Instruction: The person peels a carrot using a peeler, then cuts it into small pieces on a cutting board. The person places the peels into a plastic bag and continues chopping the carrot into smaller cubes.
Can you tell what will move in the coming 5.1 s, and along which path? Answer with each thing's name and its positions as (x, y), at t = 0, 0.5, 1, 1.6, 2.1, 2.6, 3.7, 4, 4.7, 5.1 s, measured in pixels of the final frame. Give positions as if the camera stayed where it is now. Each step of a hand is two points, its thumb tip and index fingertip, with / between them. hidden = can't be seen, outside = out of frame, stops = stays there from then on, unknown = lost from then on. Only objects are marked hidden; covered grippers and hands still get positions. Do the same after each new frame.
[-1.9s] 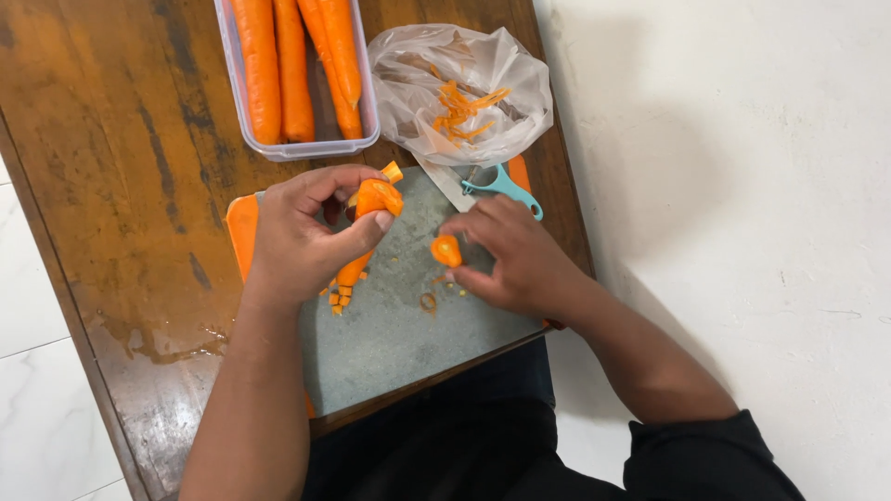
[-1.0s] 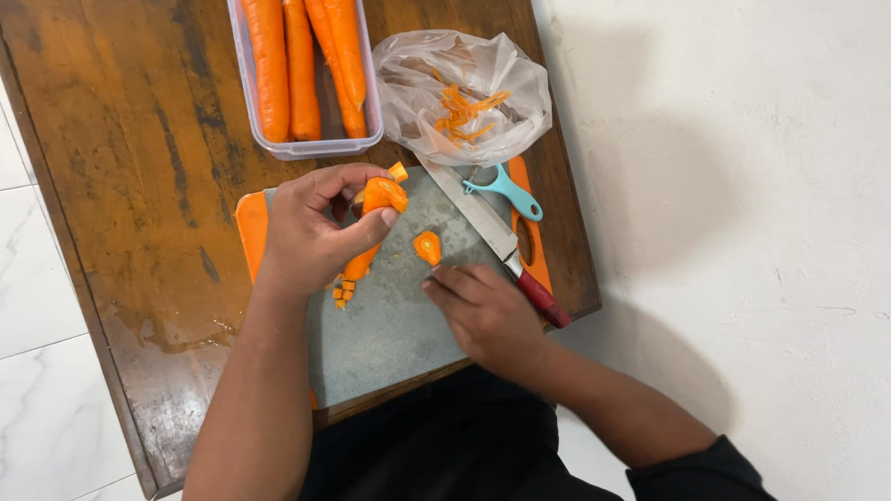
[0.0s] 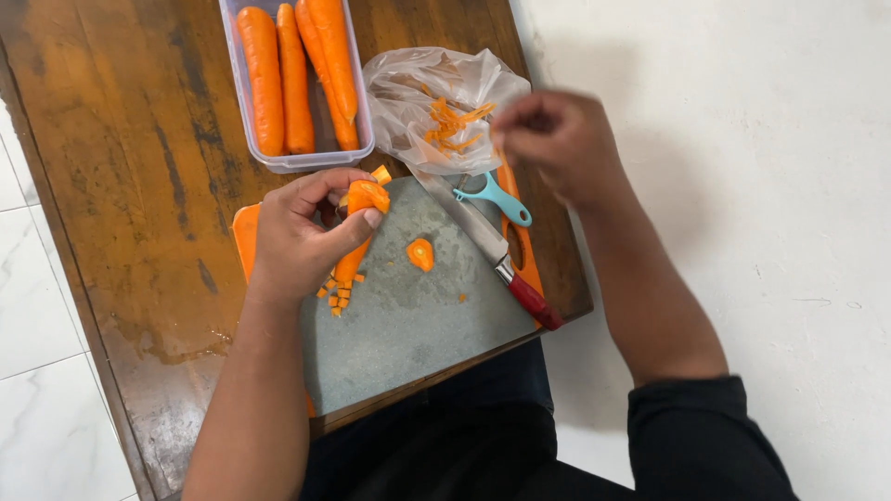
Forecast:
thick peeled carrot piece: (358, 232) (355, 229) (354, 230) (355, 229) (358, 230) (362, 227) (362, 230) (362, 229) (387, 228) (422, 242)
round carrot stem end: (420, 255) (420, 255) (420, 255) (420, 255) (420, 255) (420, 255) (420, 255) (427, 258) (463, 122) (463, 122)
left hand: (376, 211)/(371, 188) (374, 208)/(371, 186) (375, 215)/(362, 185) (376, 213)/(363, 184) (380, 215)/(370, 185) (383, 214)/(369, 185) (386, 212)/(374, 183) (384, 212)/(372, 183) (403, 233)/(386, 193) (385, 203)/(392, 192)
right hand: (492, 141)/(496, 128) (470, 92)/(454, 97) (430, 205)/(428, 200) (394, 272)/(403, 264) (483, 150)/(479, 136) (459, 298)/(469, 292) (449, 208)/(458, 204) (419, 269)/(426, 253) (378, 289)/(401, 183) (401, 262)/(417, 205)

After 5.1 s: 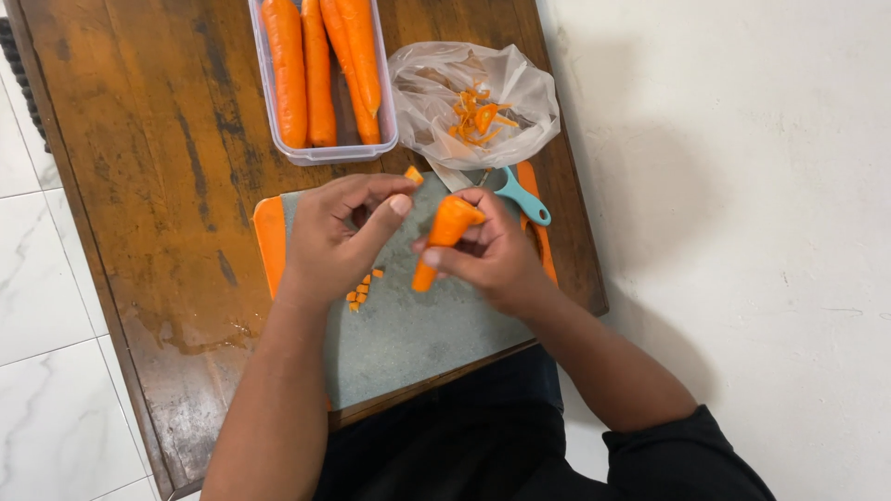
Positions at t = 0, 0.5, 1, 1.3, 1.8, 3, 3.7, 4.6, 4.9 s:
thick peeled carrot piece: (443, 239) (473, 256) (481, 266) (487, 290) (451, 274) (458, 277) (453, 277) (462, 296) (462, 298)
thin pointed carrot tip: (412, 177) (414, 234) stops
red-handled kitchen knife: (454, 178) (454, 178) (454, 178) (454, 178) (507, 238) (490, 309) (473, 291) (486, 314) (487, 315)
left hand: (410, 200)/(416, 188) (396, 249)/(404, 251) (428, 243)/(470, 221) (464, 290)/(490, 266) (452, 289)/(435, 262) (443, 303)/(452, 291) (440, 300)/(446, 290) (448, 309)/(462, 305) (445, 309)/(458, 302)
right hand: (422, 259)/(438, 202) (469, 274)/(477, 206) (480, 287)/(481, 222) (482, 290)/(455, 234) (515, 294)/(534, 271) (524, 349)/(514, 383) (507, 333)/(499, 364) (513, 362)/(514, 399) (516, 358)/(515, 397)

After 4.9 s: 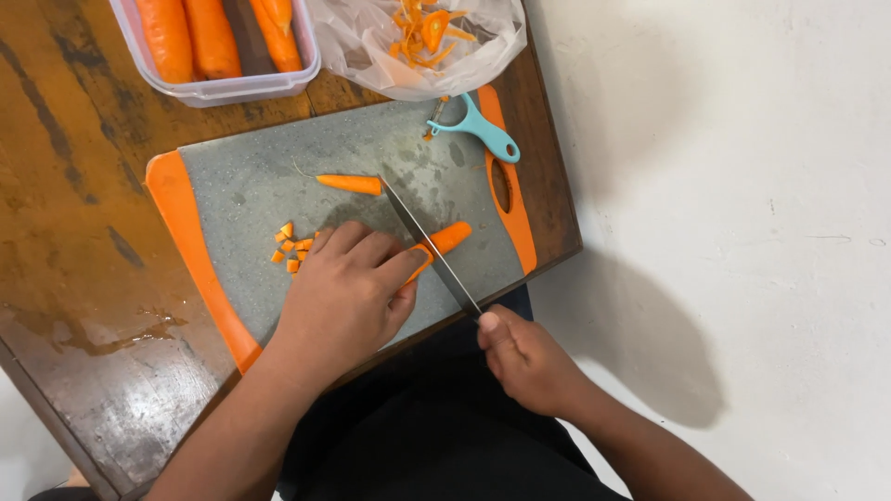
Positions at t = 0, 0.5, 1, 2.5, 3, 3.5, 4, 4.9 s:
thick peeled carrot piece: (419, 259) (422, 172) (410, 176) stops
red-handled kitchen knife: (451, 274) (513, 241) (528, 234) (460, 280) (450, 294) (438, 282) (434, 274) (445, 275)
short carrot segment: (451, 237) (451, 237) hidden (390, 253) (390, 247) (386, 241) (387, 243) (396, 246)
left hand: (402, 271)/(417, 263) (404, 192)/(413, 165) (434, 252)/(431, 251) (407, 275)/(387, 259) (395, 256)/(387, 262) (393, 249)/(387, 278) (396, 259)/(387, 263) (406, 260)/(395, 252)
right hand: (487, 314)/(488, 352) (546, 287)/(524, 319) (560, 285)/(533, 313) (503, 313)/(501, 346) (500, 335)/(513, 372) (483, 328)/(499, 367) (482, 307)/(488, 353) (500, 303)/(501, 351)

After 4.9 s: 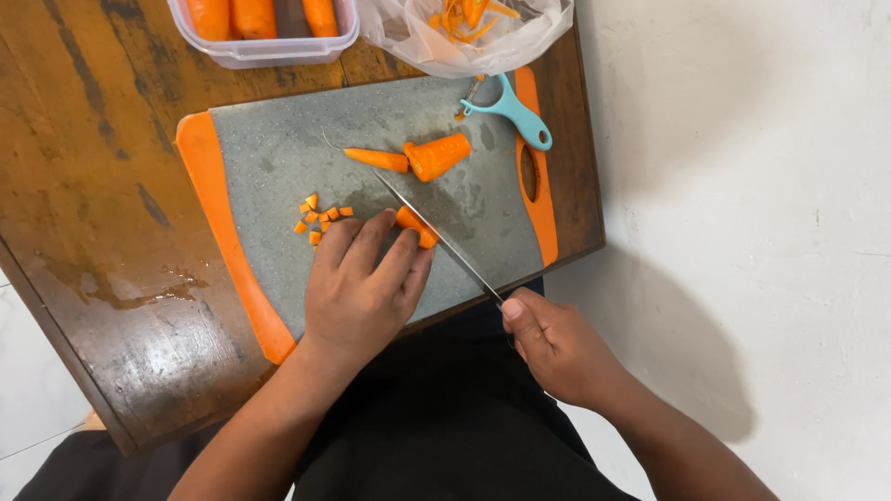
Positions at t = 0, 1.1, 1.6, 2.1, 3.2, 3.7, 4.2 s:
red-handled kitchen knife: (464, 262) (456, 256) (423, 224) (510, 281) (460, 270) (454, 267) (423, 246)
left hand: (425, 243)/(415, 235) (422, 241)/(411, 228) (434, 247)/(415, 237) (434, 249)/(431, 226) (413, 252)/(404, 248) (408, 247)/(402, 244) (402, 242)/(398, 242)
right hand: (515, 295)/(511, 343) (504, 291)/(511, 335) (468, 262)/(471, 299) (564, 304)/(558, 351) (519, 300)/(533, 335) (507, 294)/(521, 335) (467, 274)/(485, 309)

